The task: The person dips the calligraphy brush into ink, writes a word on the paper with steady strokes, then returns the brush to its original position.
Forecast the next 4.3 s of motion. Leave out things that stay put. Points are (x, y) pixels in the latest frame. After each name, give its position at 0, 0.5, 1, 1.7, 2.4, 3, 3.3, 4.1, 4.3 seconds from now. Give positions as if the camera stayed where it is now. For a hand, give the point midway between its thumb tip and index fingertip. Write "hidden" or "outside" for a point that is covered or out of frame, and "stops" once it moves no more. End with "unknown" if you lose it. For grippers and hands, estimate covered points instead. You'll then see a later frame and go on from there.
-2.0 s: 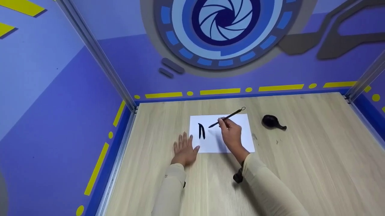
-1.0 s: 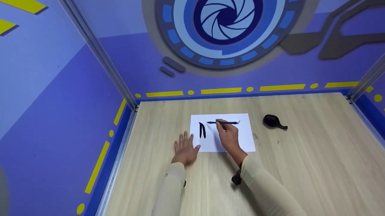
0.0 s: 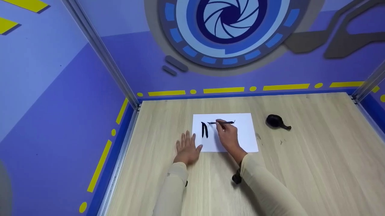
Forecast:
black calligraphy brush: (221, 123) (221, 122) (224, 121) (232, 120) (233, 120) (233, 121) (233, 122) (228, 125) (228, 124)
right hand: (218, 124) (217, 126) (219, 126) (226, 124) (227, 123) (227, 123) (228, 124) (224, 125) (224, 126)

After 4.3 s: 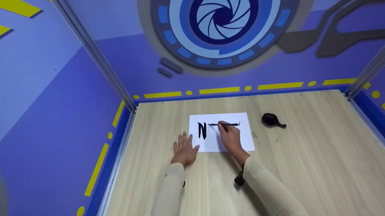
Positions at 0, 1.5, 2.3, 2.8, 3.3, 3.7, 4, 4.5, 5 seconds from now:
black calligraphy brush: (224, 124) (235, 122) (237, 123) (238, 123) (236, 123) stops
right hand: (220, 126) (230, 123) (231, 124) (233, 124) (231, 124) (230, 124) (230, 125) (230, 126) (229, 128)

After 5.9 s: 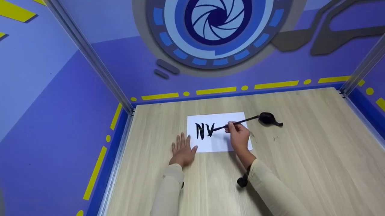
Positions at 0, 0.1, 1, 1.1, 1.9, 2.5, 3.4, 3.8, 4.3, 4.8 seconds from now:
right hand: (230, 125) (231, 125) (231, 126) (231, 126) (233, 128) (235, 127) (238, 126) (238, 125) (237, 124) (235, 124)

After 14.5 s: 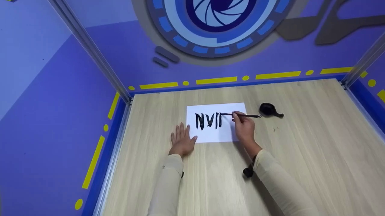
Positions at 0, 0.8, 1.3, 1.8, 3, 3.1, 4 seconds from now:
black calligraphy brush: (239, 115) (241, 116) (238, 120) (243, 118) (251, 116) stops
right hand: (235, 115) (236, 117) (233, 124) (239, 118) (245, 117) stops

